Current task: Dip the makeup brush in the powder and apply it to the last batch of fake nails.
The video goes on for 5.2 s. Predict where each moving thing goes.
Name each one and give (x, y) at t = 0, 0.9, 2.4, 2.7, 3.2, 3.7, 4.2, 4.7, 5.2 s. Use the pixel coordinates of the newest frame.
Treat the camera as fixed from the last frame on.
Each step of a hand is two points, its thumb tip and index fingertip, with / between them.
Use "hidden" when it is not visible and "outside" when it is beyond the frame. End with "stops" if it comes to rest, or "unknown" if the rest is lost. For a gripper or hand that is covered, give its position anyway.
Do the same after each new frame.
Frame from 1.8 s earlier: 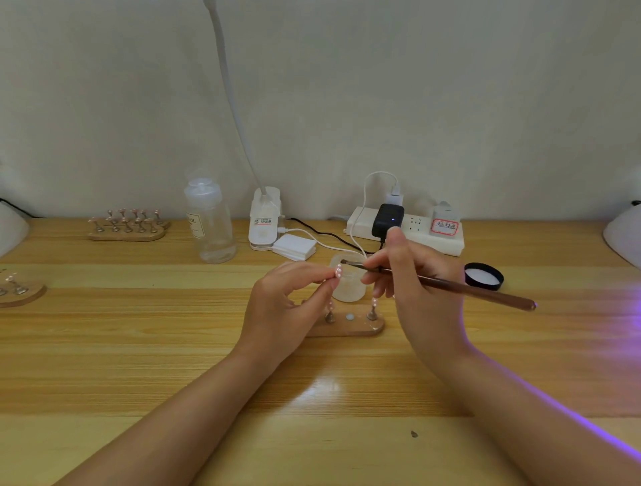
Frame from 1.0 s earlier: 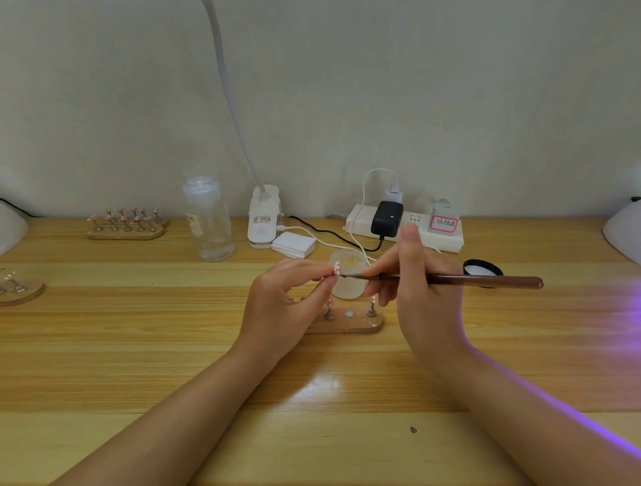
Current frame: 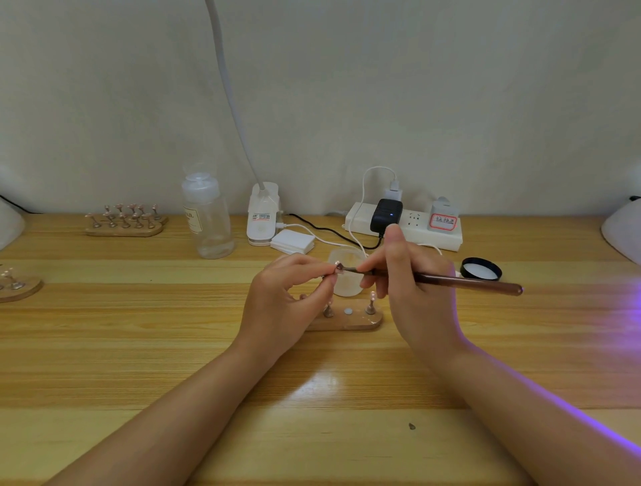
brown-handled makeup brush: (430, 279) (441, 275) (431, 277) (441, 272) (433, 276) (431, 279) (433, 279) (437, 276) (443, 272)
left hand: (333, 276)/(342, 258) (333, 277)/(342, 259) (336, 280)/(340, 269) stops
right hand: (389, 227)/(355, 267) (402, 222)/(360, 266) (392, 235)/(354, 274) (406, 228)/(365, 268) (390, 236)/(358, 281) (388, 237)/(354, 279) (396, 235)/(358, 274) (402, 233)/(362, 271) (409, 226)/(369, 267)

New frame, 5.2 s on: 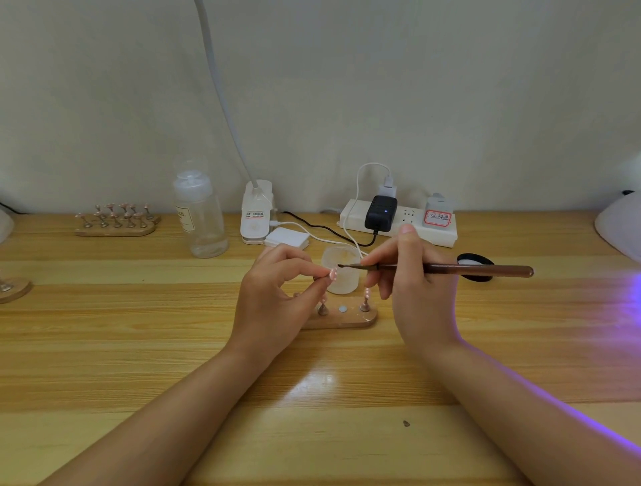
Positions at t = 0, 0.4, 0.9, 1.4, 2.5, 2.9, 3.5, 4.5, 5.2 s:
brown-handled makeup brush: (436, 269) (421, 276) (425, 275) (432, 272) (424, 266) (441, 263) (433, 265) (422, 277) (419, 276)
right hand: (402, 222)/(362, 264) (384, 234)/(349, 277) (391, 226)/(352, 258) (395, 229)/(355, 269) (386, 221)/(351, 259) (404, 220)/(363, 262) (393, 223)/(359, 271) (385, 232)/(348, 269) (382, 232)/(348, 268)

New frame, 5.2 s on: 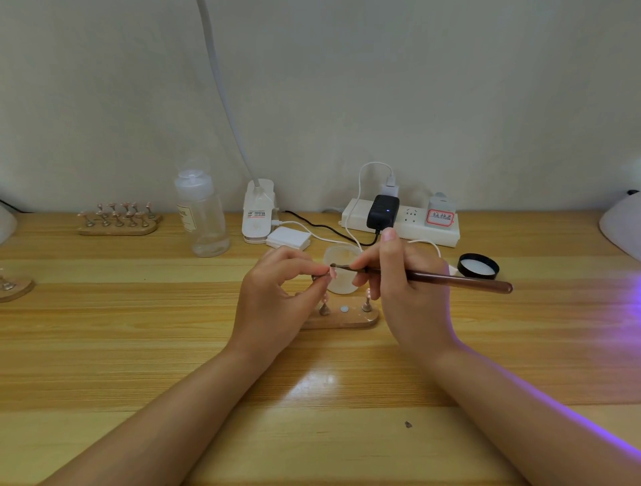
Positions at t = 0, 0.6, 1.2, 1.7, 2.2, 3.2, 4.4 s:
brown-handled makeup brush: (422, 277) (444, 269) (388, 284) (390, 294) (389, 309) (443, 269) (397, 207)
pink fake nail on metal peg: (330, 274) (329, 268) (334, 269) (338, 273) (342, 300) stops
pink fake nail on metal peg: (324, 305) (324, 305) (324, 305) (324, 305) (324, 305) (328, 289) (325, 270)
left hand: (332, 275)/(333, 267) (330, 273)/(334, 257) (340, 280)/(340, 255) (343, 285)/(344, 260) (342, 310)/(327, 283) (342, 294)/(336, 287) (333, 279)/(336, 268)
right hand: (385, 232)/(350, 267) (419, 215)/(367, 254) (322, 282)/(336, 249) (330, 284)/(341, 264) (336, 303)/(342, 288) (411, 230)/(378, 239) (357, 200)/(372, 215)

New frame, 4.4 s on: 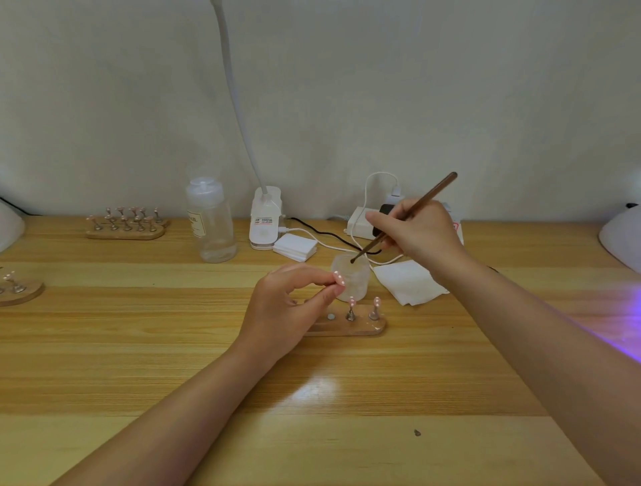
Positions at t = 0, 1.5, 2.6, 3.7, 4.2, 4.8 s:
brown-handled makeup brush: (405, 217) (425, 291) (425, 290) (427, 289) (425, 293) (416, 294)
right hand: (366, 210)/(381, 225) (391, 241)/(357, 273) (390, 245)/(357, 275) (385, 244)/(356, 287) (385, 248)/(354, 284) (377, 251)/(351, 284)

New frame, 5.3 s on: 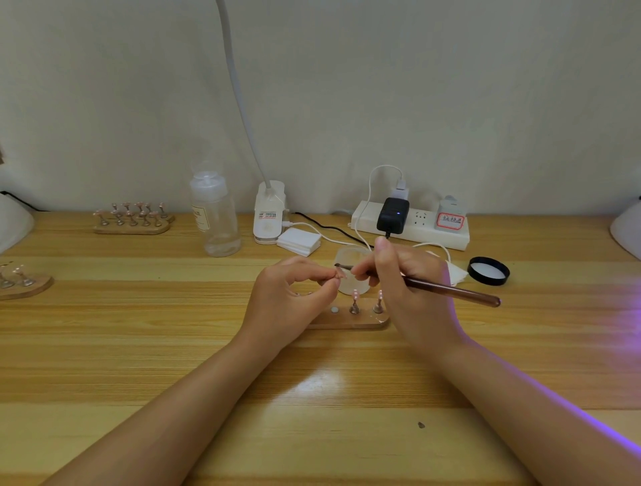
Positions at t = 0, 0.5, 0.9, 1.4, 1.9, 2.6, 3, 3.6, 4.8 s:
brown-handled makeup brush: (418, 284) (428, 279) (433, 278) (425, 278) (425, 275) (426, 274) (439, 273) (427, 284) (424, 284)
right hand: (379, 240)/(350, 271) (389, 234)/(359, 266) (392, 237)/(365, 277) (384, 236)/(357, 275) (387, 232)/(358, 268) (392, 231)/(359, 265) (400, 232)/(367, 273) (388, 241)/(357, 276) (389, 242)/(356, 275)

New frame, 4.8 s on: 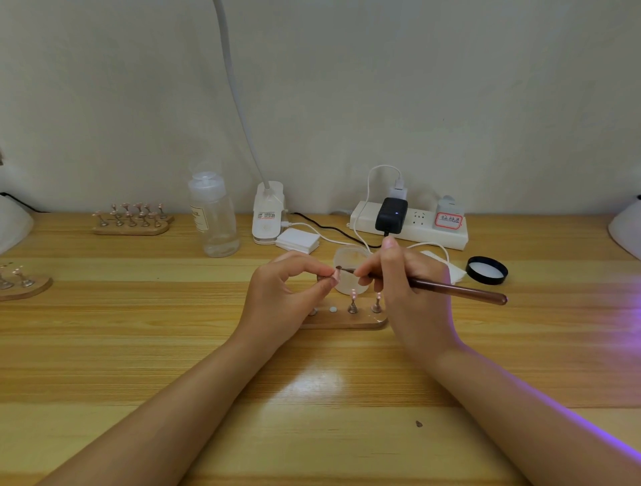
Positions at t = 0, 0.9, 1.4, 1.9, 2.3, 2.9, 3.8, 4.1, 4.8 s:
left hand: (339, 279)/(339, 271) (338, 279)/(338, 273) (336, 280)/(338, 270) (336, 279)/(338, 271) (337, 278)/(340, 262) (334, 276)/(339, 253) (340, 274)/(348, 257) (335, 276)/(343, 256) (336, 276)/(345, 266)

